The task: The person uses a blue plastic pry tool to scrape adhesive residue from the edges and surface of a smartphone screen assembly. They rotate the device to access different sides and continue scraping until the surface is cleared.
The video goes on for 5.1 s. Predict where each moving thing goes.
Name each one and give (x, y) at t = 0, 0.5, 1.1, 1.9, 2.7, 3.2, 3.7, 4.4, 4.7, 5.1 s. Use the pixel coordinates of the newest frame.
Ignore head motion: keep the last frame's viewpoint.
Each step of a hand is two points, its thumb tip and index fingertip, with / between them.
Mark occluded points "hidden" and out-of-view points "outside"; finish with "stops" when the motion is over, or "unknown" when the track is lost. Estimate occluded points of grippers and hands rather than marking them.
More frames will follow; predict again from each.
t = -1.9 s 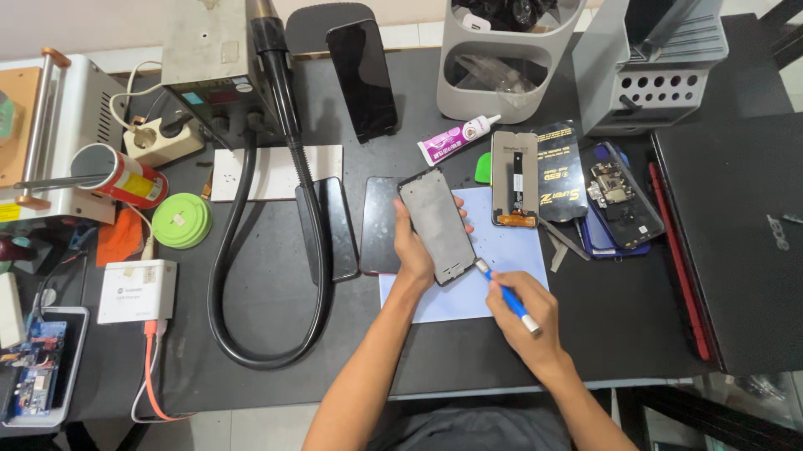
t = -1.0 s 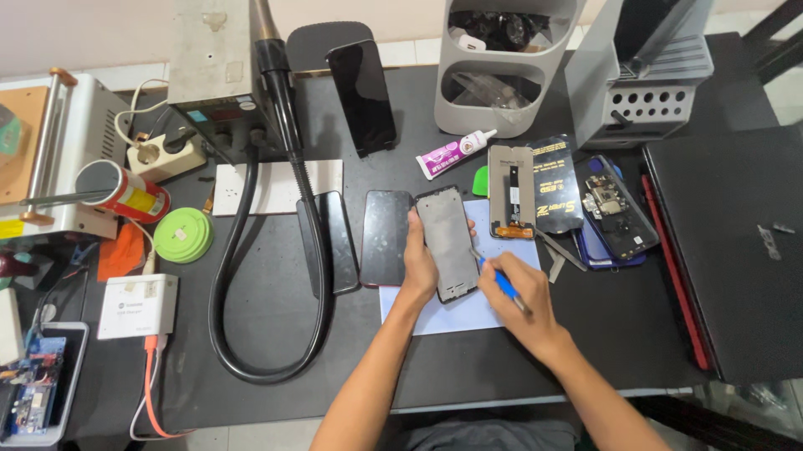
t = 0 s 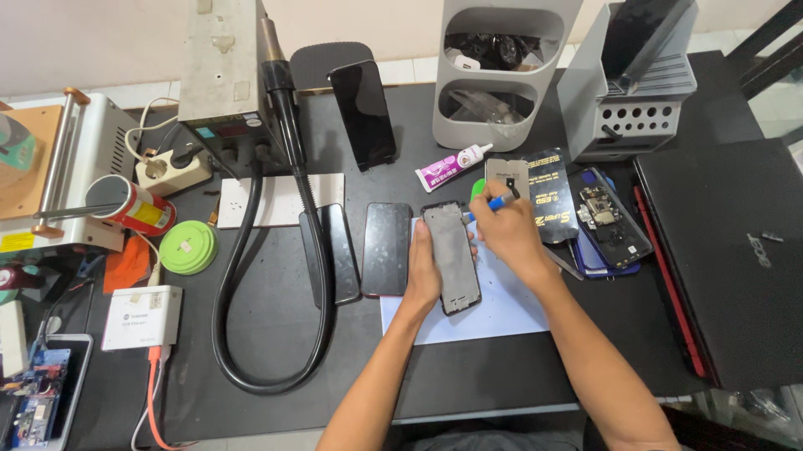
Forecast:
blue pry tool: (489, 207) (493, 218) (503, 245) (511, 263) (508, 262) (504, 263) (502, 265) (498, 272) stops
left hand: (418, 224)/(461, 224) (414, 224)/(457, 225) (412, 224)/(456, 221) (412, 224)/(457, 228) (395, 226)/(449, 222) (399, 227)/(456, 227) (401, 227)/(457, 228) (415, 228)/(449, 224) (421, 237)/(447, 227) (428, 238)/(449, 223)
right hand: (479, 202)/(483, 210) (473, 208)/(476, 219) (484, 229)/(486, 248) (492, 246)/(489, 262) (487, 256)/(483, 253) (481, 255)/(478, 257) (480, 256)/(478, 257) (477, 265)/(478, 257) stops

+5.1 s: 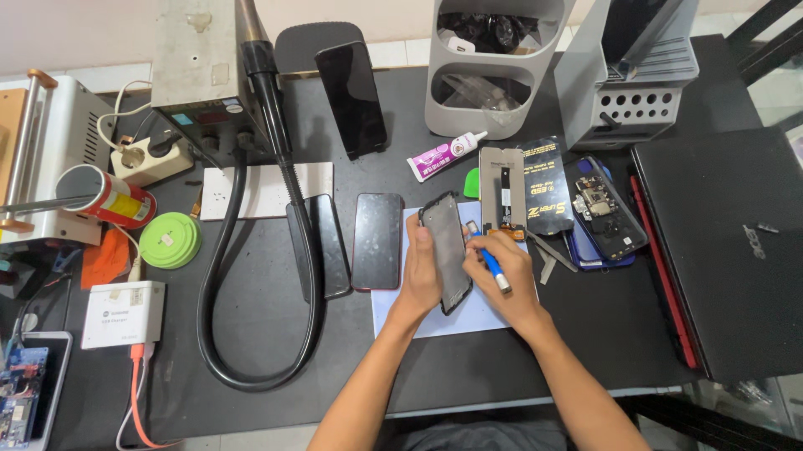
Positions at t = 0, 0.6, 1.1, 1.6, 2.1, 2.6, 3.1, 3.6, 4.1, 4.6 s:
gray smartphone frame: (445, 252) (430, 244) (431, 246) (432, 246) (431, 245) (432, 246) (434, 245) (431, 244) (426, 245) (432, 253)
blue pry tool: (491, 261) (574, 218) (545, 227) (544, 226) (536, 217) (548, 227) (551, 230) (549, 240) (551, 247) (551, 247)
thin metal scraper: (553, 252) (553, 252) hidden hidden hidden hidden hidden (546, 256) (515, 236) (483, 216)
left hand: (421, 229)/(442, 213) (390, 212)/(443, 210) (395, 211)/(446, 213) (396, 211)/(445, 209) (395, 210)/(444, 209) (395, 210)/(444, 208) (396, 210)/(446, 208) (391, 212)/(446, 214) (385, 215)/(436, 212) (398, 216)/(447, 221)
right hand: (468, 254)/(471, 244) (558, 237)/(572, 235) (539, 238)/(547, 230) (541, 246)/(547, 242) (517, 226)/(518, 220) (541, 241)/(551, 230) (541, 253)/(555, 252) (545, 271)/(558, 269) (452, 206)/(452, 199) (458, 211)/(458, 209)

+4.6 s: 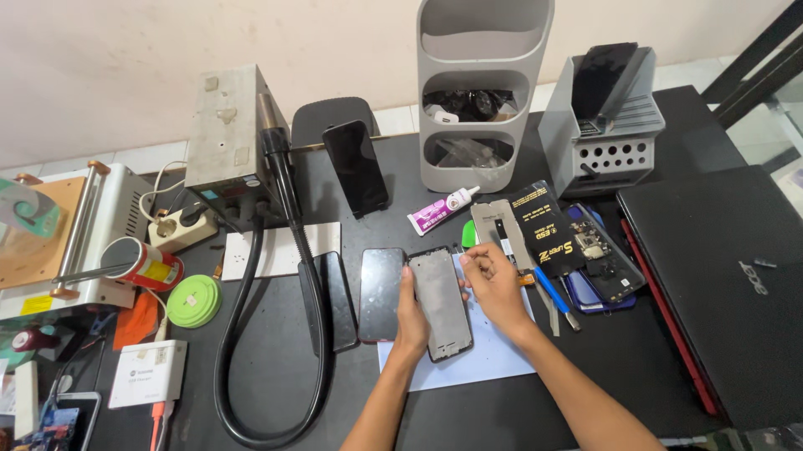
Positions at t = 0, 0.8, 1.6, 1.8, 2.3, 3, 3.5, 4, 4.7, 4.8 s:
thin metal scraper: (483, 264) (484, 265) (483, 268) (483, 266) (482, 270) (486, 307) hidden hidden hidden hidden
left hand: (405, 268)/(453, 271) (418, 267)/(458, 271) (418, 270)/(455, 270) (416, 273)/(444, 265) (416, 278)/(443, 268) (393, 279)/(435, 264) (399, 272)/(441, 265) (401, 271)/(442, 266) (400, 276)/(431, 263) (399, 273)/(434, 264)
right hand: (462, 260)/(463, 258) (461, 264)/(459, 249) (460, 267)/(459, 253) (460, 267)/(458, 253) (460, 271)/(458, 259) (475, 319)/(475, 301) (468, 307)/(476, 311) stops

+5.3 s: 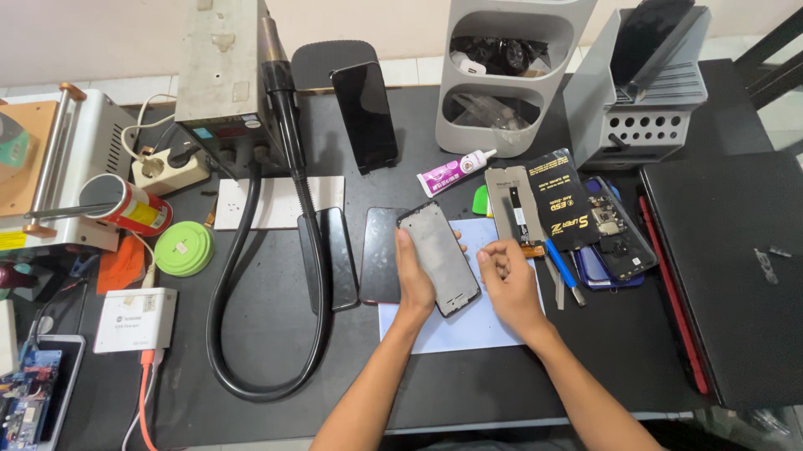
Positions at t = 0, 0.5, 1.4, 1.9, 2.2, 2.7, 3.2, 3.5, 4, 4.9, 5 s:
gray smartphone frame: (438, 258) (435, 255) (437, 254) (442, 260) (443, 261) (446, 280) (461, 246) (452, 235) (455, 243) (438, 253) (441, 256)
thin metal scraper: (497, 261) (479, 256) (476, 253) (484, 252) (488, 242) (475, 231) (523, 209) (523, 208) (528, 212) (502, 223) (496, 226)
left hand: (398, 230)/(440, 223) (395, 228)/(441, 221) (397, 225)/(448, 222) (408, 222)/(450, 222) (413, 219)/(460, 225) (436, 228)/(475, 251) (396, 219)/(454, 221) (435, 236)/(435, 211) (432, 239)/(436, 219) (432, 234)/(458, 239) (430, 234)/(464, 240)
right hand: (480, 256)/(485, 256) (463, 252)/(469, 248) (462, 255)/(470, 246) (469, 249)/(473, 237) (473, 239)/(472, 233) (450, 230)/(454, 218) (504, 202)/(507, 202) (505, 203)/(506, 208) (502, 209)/(499, 210) (477, 228)/(477, 220) (467, 234)/(471, 223)

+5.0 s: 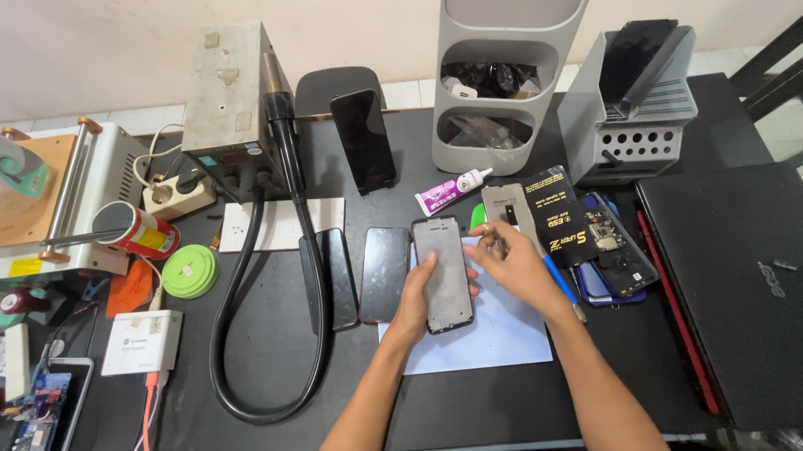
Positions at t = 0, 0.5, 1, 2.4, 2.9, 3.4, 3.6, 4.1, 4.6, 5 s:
gray smartphone frame: (443, 274) (446, 279) (449, 281) (450, 289) (453, 291) stops
thin metal scraper: (497, 243) (501, 238) (497, 239) (509, 237) (515, 234) (508, 241) (515, 234) (510, 238) (507, 239) (517, 242)
left hand: (431, 253)/(466, 258) (429, 253)/(465, 260) (421, 249)/(472, 266) (428, 251)/(474, 273) (429, 253)/(478, 271) (430, 255)/(477, 275) (431, 253)/(480, 271) (429, 253)/(476, 275) (440, 258)/(483, 280) (436, 255)/(481, 273)
right hand: (468, 252)/(472, 241) (481, 235)/(481, 239) (472, 241)/(479, 236) (481, 239)/(481, 240) (490, 232)/(491, 243) (478, 239)/(487, 248) (492, 229)/(491, 241) (481, 241)/(486, 244) (474, 243)/(487, 247) (489, 243)/(489, 242)

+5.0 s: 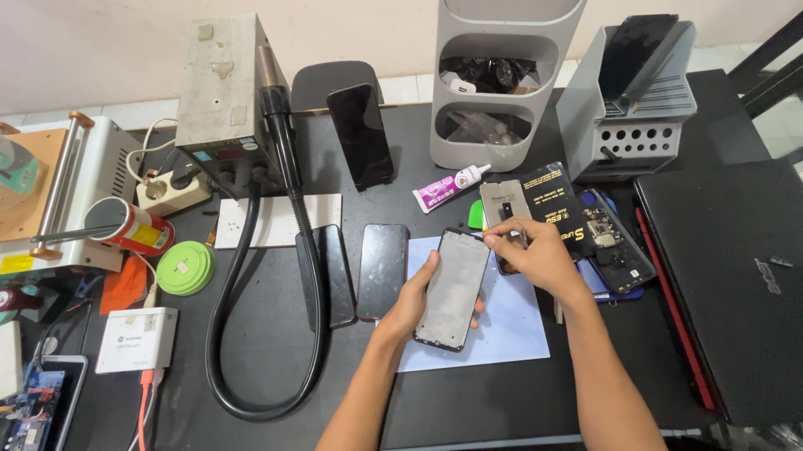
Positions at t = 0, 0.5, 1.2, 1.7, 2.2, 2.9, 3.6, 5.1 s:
gray smartphone frame: (453, 289) (457, 298) (453, 286) (446, 275) (448, 277) (442, 270) (443, 274) (447, 278)
thin metal scraper: (514, 238) (501, 241) (507, 233) (504, 236) (492, 245) (497, 238) (490, 260) (497, 237)
left hand: (433, 252)/(478, 270) (446, 258)/(484, 288) (430, 251)/(477, 266) (416, 243)/(467, 254) (420, 247)/(470, 257) (415, 251)/(454, 256) (417, 250)/(460, 261) (422, 249)/(466, 259)
right hand: (487, 240)/(487, 239) (469, 242)/(477, 237) (478, 236)/(483, 229) (484, 233)/(484, 233) (468, 247)/(475, 244) (483, 242)/(471, 224) (471, 265)/(473, 265) (478, 232)/(475, 225)

